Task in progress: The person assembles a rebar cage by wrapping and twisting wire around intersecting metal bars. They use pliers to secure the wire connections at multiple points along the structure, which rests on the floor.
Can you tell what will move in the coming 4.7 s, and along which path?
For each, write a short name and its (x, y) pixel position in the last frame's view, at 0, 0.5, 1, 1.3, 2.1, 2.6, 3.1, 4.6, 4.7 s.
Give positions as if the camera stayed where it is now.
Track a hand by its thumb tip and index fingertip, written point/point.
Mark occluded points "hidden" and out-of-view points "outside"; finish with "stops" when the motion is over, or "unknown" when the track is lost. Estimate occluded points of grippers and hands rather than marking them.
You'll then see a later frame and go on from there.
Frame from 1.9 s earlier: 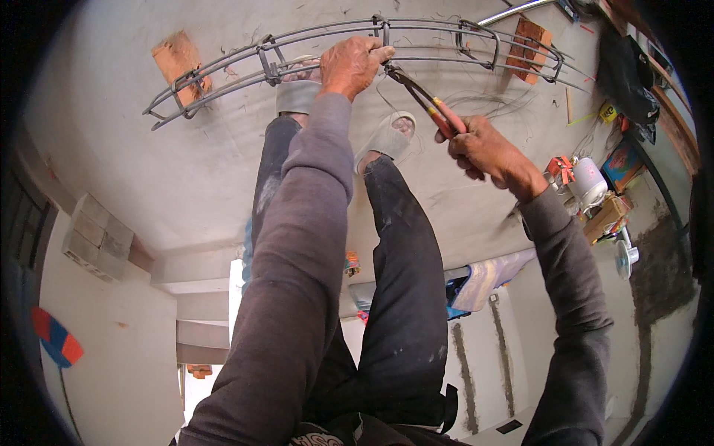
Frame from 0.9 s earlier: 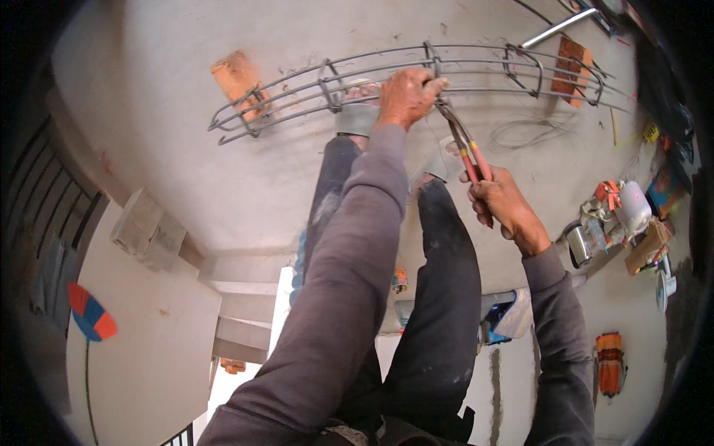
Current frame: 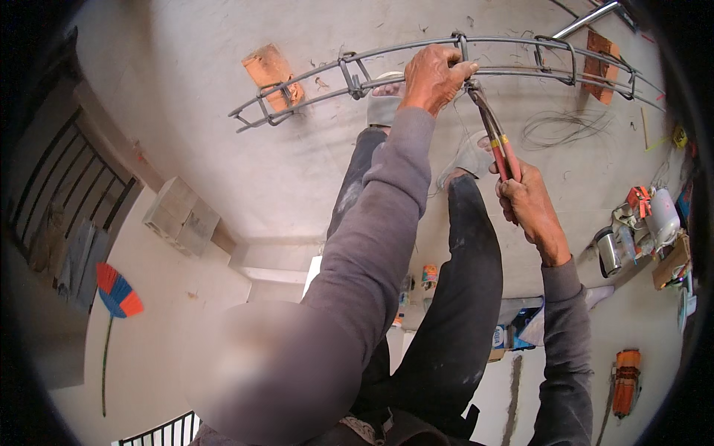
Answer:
red-handled pliers: (498, 136) (487, 122) (479, 123) (478, 124) (467, 126) (469, 127) (481, 123) (488, 123) (488, 123)
rebar cage: (461, 56) (452, 42) stops
left hand: (478, 70)/(459, 70) (466, 56)/(447, 56) (462, 58)/(444, 60) (465, 59)/(446, 61) (461, 57)/(443, 63) (460, 80)/(470, 98) (476, 85)/(481, 97) (487, 87)/(485, 96) (487, 87)/(485, 96)
right hand: (504, 186)/(495, 174) (497, 170)/(491, 161) (487, 169)/(478, 160) (480, 169)/(470, 159) (477, 165)/(446, 147) (479, 159)/(456, 155) (490, 162)/(499, 155) (488, 174)/(506, 158) (490, 173)/(506, 157)

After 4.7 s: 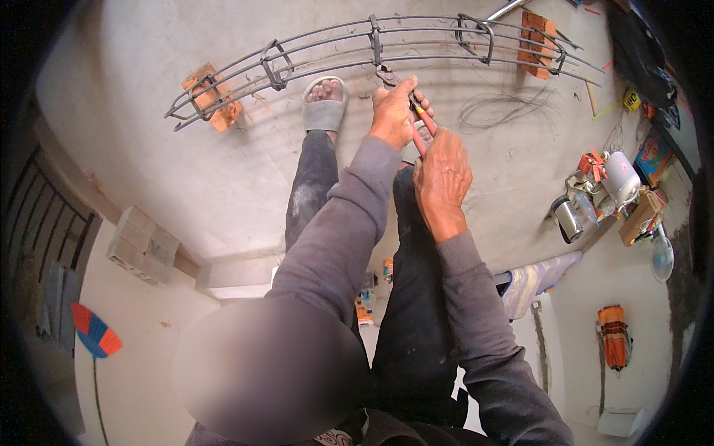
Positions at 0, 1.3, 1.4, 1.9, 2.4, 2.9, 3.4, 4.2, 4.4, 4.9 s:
red-handled pliers: (416, 113) (412, 118) (413, 117) (406, 119) (399, 127) (406, 122) (402, 124) (409, 120) stops
thin piece of tie wire: hidden hidden hidden hidden hidden hidden hidden (472, 153) (466, 151) (460, 142)
left hand: (413, 78)/(412, 88) (419, 85)/(418, 99) (417, 86)/(422, 99) (409, 84)/(408, 97) (405, 90)/(396, 95) (413, 83)/(399, 91) (413, 82)/(414, 104) (387, 80)/(401, 97) (397, 79)/(400, 95) (410, 70)/(408, 95)
right hand: (423, 160)/(438, 142) (426, 156)/(410, 159) (433, 152)/(408, 164) (414, 167)/(407, 161) (414, 162)/(400, 162) (421, 154)/(411, 149) (410, 145)/(393, 153) (437, 143)/(422, 146) (432, 148)/(420, 150) (436, 156)/(415, 169)

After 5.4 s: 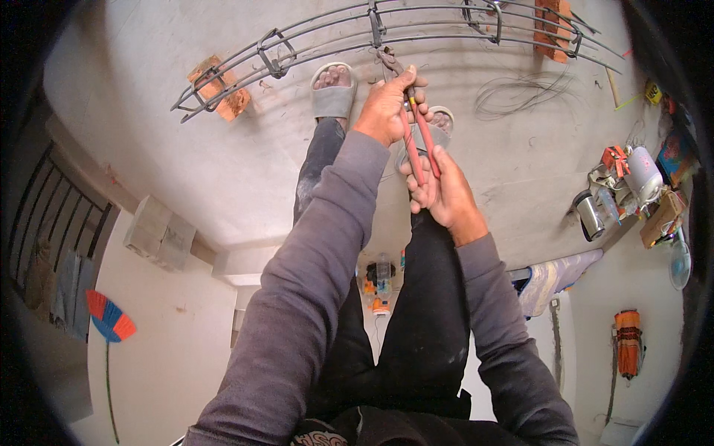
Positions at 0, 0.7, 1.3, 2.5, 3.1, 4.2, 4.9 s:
left hand: (415, 69)/(418, 83) (423, 68)/(419, 87) (390, 72)/(400, 82) (380, 94)/(373, 71) (386, 59)/(382, 57) (380, 53)/(370, 43) (373, 53)/(362, 40)
right hand: (438, 145)/(410, 163) (439, 137)/(438, 128) (427, 134)/(421, 129) (435, 138)/(429, 115) (442, 143)/(440, 118) (428, 162)/(427, 136) (426, 158)/(422, 133)

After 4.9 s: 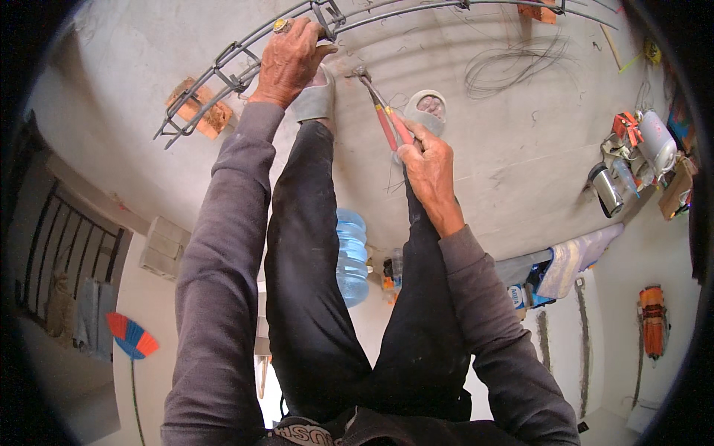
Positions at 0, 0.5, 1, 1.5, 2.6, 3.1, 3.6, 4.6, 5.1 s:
red-handled pliers: (384, 110) (381, 113) (385, 112) (391, 117) (476, 84) (560, 18) (557, 59) (503, 251) (632, 267)
rebar cage: (326, 17) (325, 15) (333, 8) outside outside outside outside (345, 71) (345, 71)
thin piece of tie wire: (395, 178) (392, 180) (399, 144) hidden hidden hidden hidden hidden hidden
left hand: (335, 47)/(319, 36) (332, 43)/(318, 35) (344, 46)/(314, 14) (346, 12)/outside outside outside outside (228, 224)/(216, 211) (237, 256)/(216, 228)
right hand: (408, 150)/(402, 123) (404, 149)/(400, 122) (405, 148)/(401, 121) (405, 148)/(400, 127) (485, 115)/(485, 96) (571, 39)/(565, 35) (567, 89)/(566, 70) (507, 263)/(508, 256) (603, 309)/(611, 282)

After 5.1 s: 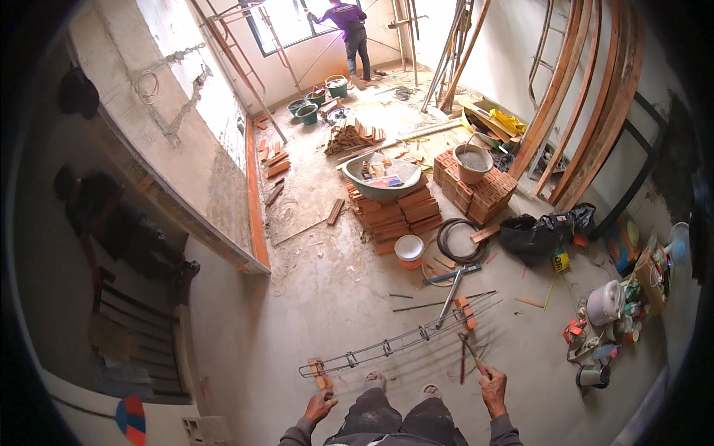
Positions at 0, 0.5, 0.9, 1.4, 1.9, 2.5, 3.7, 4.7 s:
red-handled pliers: (471, 357) (406, 362) (394, 364) (370, 358) (353, 356) (354, 363) (364, 387) (375, 412)
thin piece of tie wire: hidden hidden hidden (448, 353) (442, 371) (415, 364) (391, 368) (418, 383)
left hand: (336, 401)/(329, 393) (399, 385)/(393, 353) (403, 366)/(385, 343) (365, 345)/(376, 340) (372, 345)/(368, 332) (360, 344)/(369, 345) (368, 367)/(373, 368) (365, 398)/(373, 400)
right hand: (482, 379)/(482, 371) (444, 383)/(430, 371) (431, 387)/(420, 372) (451, 359)/(442, 349) (447, 368)/(436, 363) (430, 389)/(422, 369) (408, 371)/(402, 369) (423, 383)/(424, 384)

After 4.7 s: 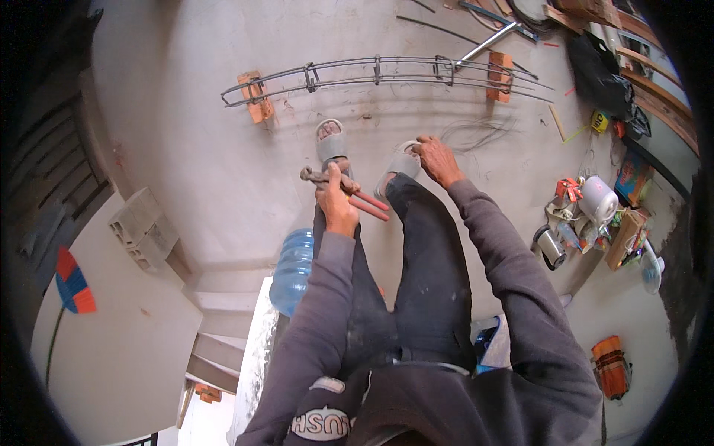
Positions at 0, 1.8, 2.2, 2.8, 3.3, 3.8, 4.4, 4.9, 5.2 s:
red-handled pliers: (344, 192) (351, 164) (349, 165) (345, 164) stops
thin piece of tie wire: (411, 148) (364, 150) (362, 153) (365, 157) (361, 155) (364, 160) stops
left hand: (330, 164)/(342, 166) (359, 148)/(362, 150) (360, 147)/(364, 151) (355, 145)/(358, 149) (346, 144)/(353, 148) (341, 144)/(348, 147) (335, 142)/(345, 150) (346, 141)/(347, 149) (343, 140)/(343, 150)
right hand: (419, 153)/(418, 153) (388, 159)/(381, 157) (377, 167)/(376, 168) (376, 166)/(373, 160) (369, 160)/(372, 169) (377, 166)/(375, 171) (372, 160)/(374, 157) (371, 160)/(376, 168) (378, 161)/(379, 164)

